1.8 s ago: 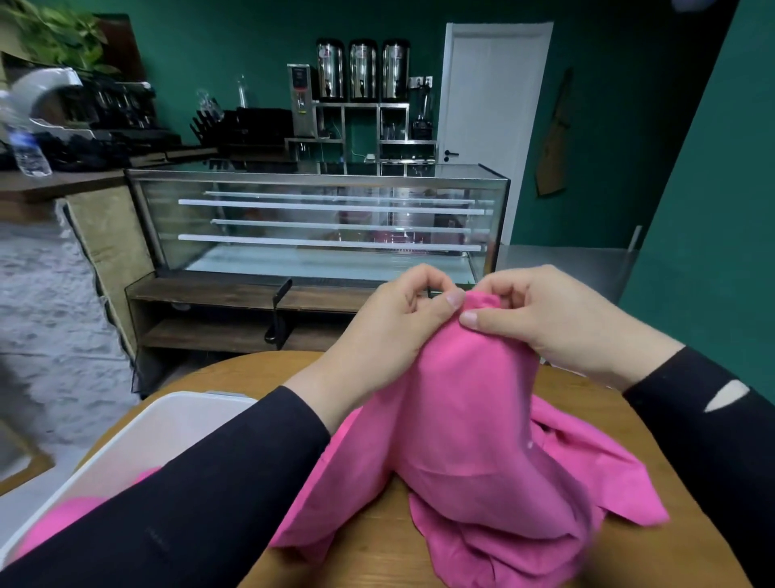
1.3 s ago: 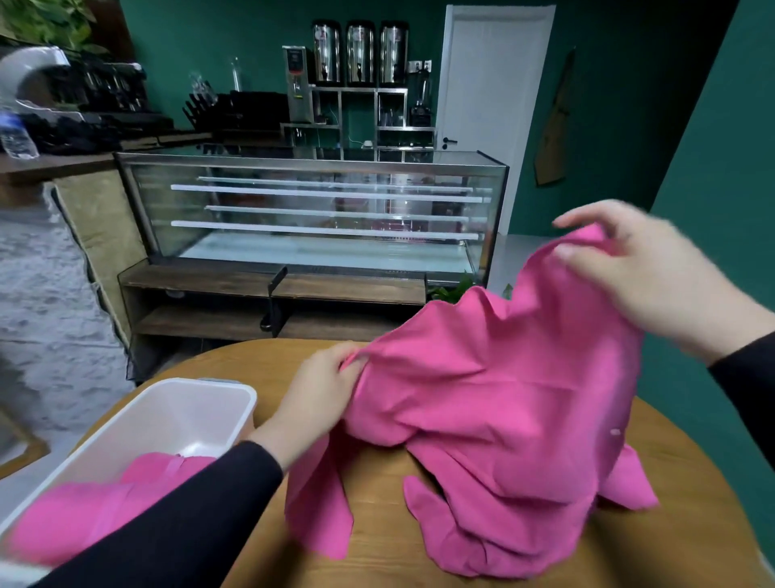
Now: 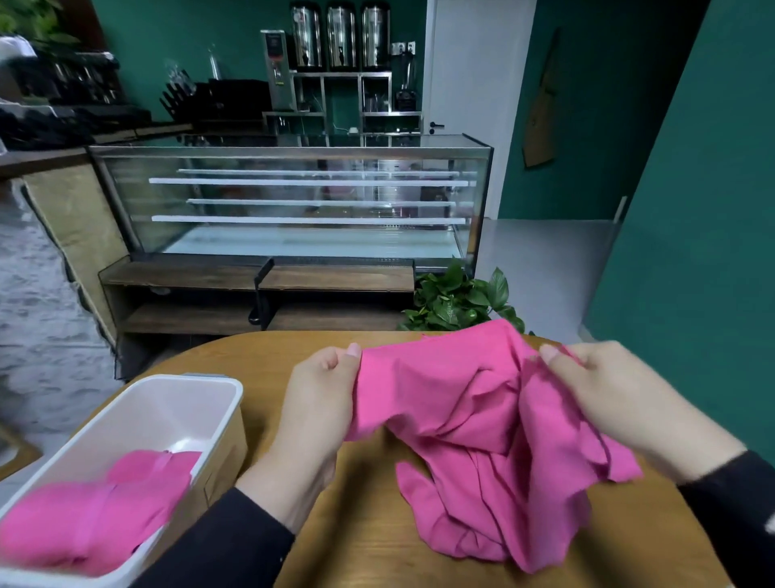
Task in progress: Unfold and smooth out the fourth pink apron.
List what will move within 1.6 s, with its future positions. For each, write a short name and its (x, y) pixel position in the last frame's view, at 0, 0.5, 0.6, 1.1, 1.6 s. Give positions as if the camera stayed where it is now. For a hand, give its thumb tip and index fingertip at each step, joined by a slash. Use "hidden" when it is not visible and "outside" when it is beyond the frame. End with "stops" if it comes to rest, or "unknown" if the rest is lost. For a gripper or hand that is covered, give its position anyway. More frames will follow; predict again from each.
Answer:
pink apron: (496, 430) (505, 444) (505, 446) (517, 449) (524, 442)
left hand: (358, 341)/(364, 378) (507, 472)/(513, 452) (493, 480)/(502, 468) (497, 469)/(499, 502) (516, 510)/(536, 492)
right hand: (540, 348)/(573, 396) (507, 447)/(479, 447) (511, 447)/(483, 451) (500, 487)/(489, 467) (532, 497)/(513, 466)

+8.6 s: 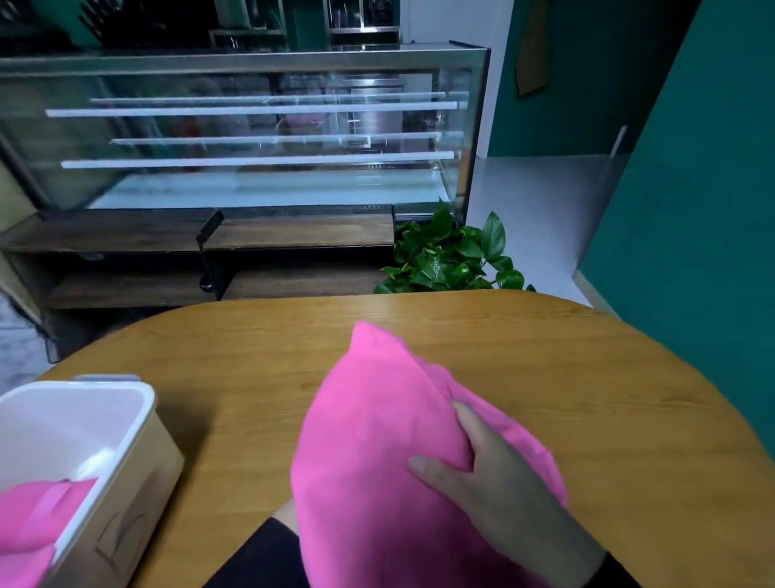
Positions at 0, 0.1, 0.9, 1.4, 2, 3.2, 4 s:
pink apron: (400, 467) (395, 469) (405, 471) (393, 486) (407, 488) (430, 450) (424, 457)
right hand: (407, 457)/(419, 405) (430, 439)/(454, 455) (265, 580)/outside (295, 450)/(296, 453) (456, 435)/(463, 432) (501, 388)/(523, 396) (521, 367)/(529, 380)

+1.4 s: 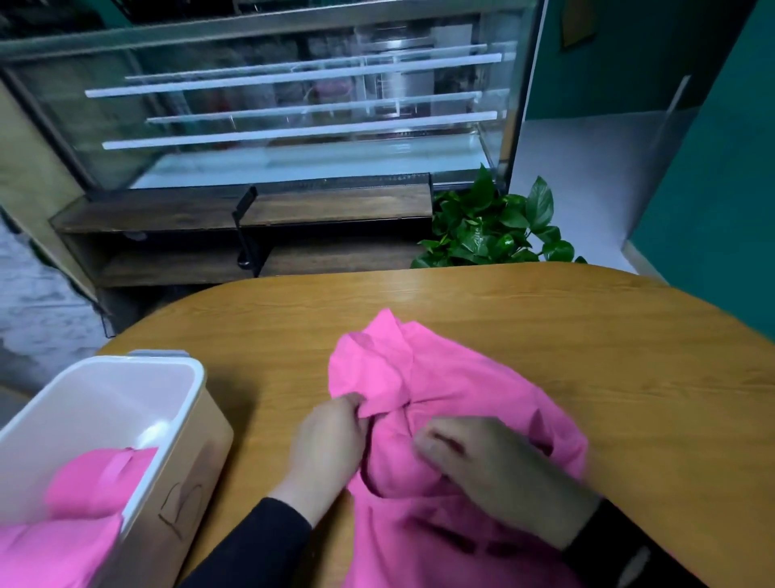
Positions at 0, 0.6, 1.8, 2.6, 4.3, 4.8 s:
pink apron: (442, 467) (456, 469) (481, 432) (482, 442) (505, 479) hidden
left hand: (362, 407)/(363, 401) (401, 404)/(399, 385) (335, 282)/(341, 300) (406, 227)/(404, 244) (427, 314)/(443, 273) unknown
right hand: (343, 428)/(343, 431) (509, 417)/(516, 414) (560, 369)/(584, 378) (590, 346)/(601, 362) (589, 370)/(570, 388) unknown

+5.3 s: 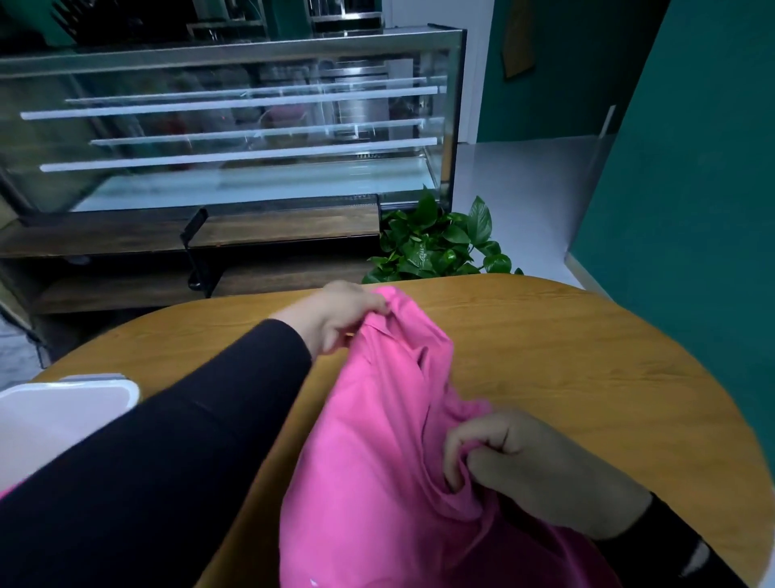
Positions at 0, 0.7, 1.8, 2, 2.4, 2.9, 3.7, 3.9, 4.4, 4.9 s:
pink apron: hidden (410, 409) (432, 437) (432, 395) (410, 411) (411, 430) (379, 433) (370, 434) (382, 436) (389, 447)

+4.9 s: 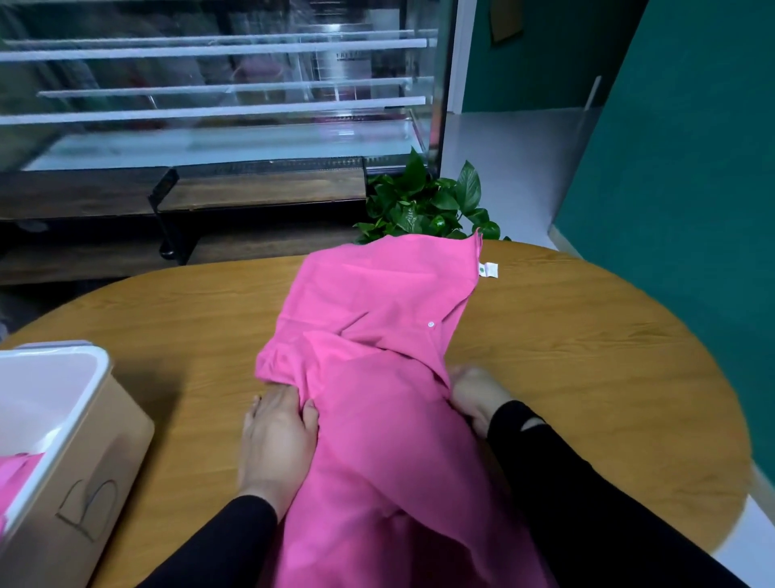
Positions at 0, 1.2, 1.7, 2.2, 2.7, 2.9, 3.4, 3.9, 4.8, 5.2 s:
pink apron: (381, 412) (428, 427) (420, 431) (427, 423) (443, 421) (443, 424) (424, 410) (396, 392) (399, 391) (404, 392)
left hand: (307, 408)/(302, 416) (306, 408)/(301, 377) (307, 408)/(300, 379) (326, 403)/(311, 383) (344, 421)/(329, 391) (335, 412)/(325, 390) (325, 306)/(337, 303) (319, 371)/(310, 379) (335, 423)/(344, 391) (344, 336)/(341, 318)
right hand: (436, 388)/(431, 398) (573, 330)/(572, 331) (441, 386)/(461, 394) (522, 327)/(518, 368) (543, 362)/(556, 388) (528, 367)/(546, 377) (465, 396)/(484, 354) (446, 386)/(453, 348) (434, 448)/(436, 403) (430, 346)/(431, 321)

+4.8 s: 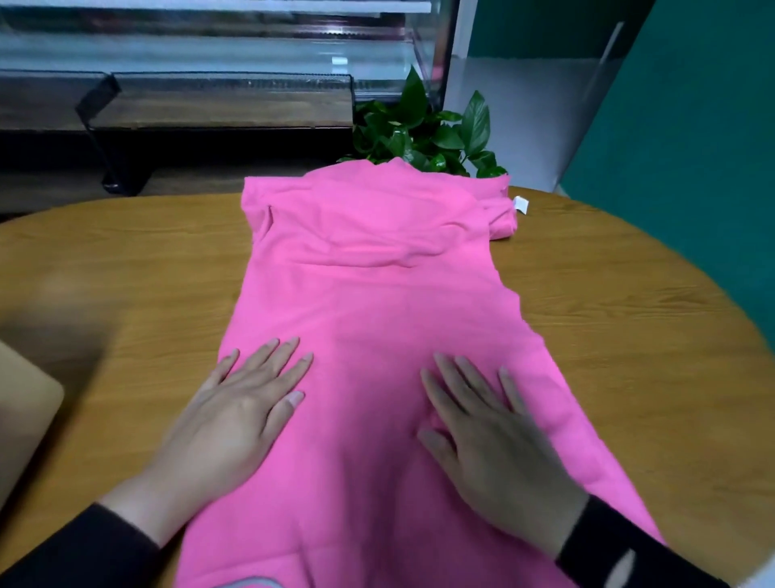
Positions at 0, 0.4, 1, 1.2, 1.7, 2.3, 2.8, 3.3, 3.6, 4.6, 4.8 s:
pink apron: (381, 358) (388, 359) (402, 386) (394, 382) (410, 415) (417, 418) (416, 409) (432, 420) (436, 428) stops
left hand: (297, 396)/(312, 355) (317, 288)/(315, 267) (298, 393)/(305, 340) (298, 345)/(296, 304) outside/(294, 519) outside/(267, 578) outside/(442, 578) outside/(513, 558) outside/(494, 559) (313, 515)/(312, 456) (298, 574)/(297, 545)
right hand: (423, 431)/(427, 374) (423, 304)/(425, 274) (461, 433)/(451, 372) (434, 387)/(430, 339) (591, 501)/(587, 493) (670, 535)/(662, 528) (659, 520)/(656, 478) (707, 489)/(722, 527) (706, 486)/(711, 516) (692, 529)/(685, 516) (694, 552)/(667, 535)

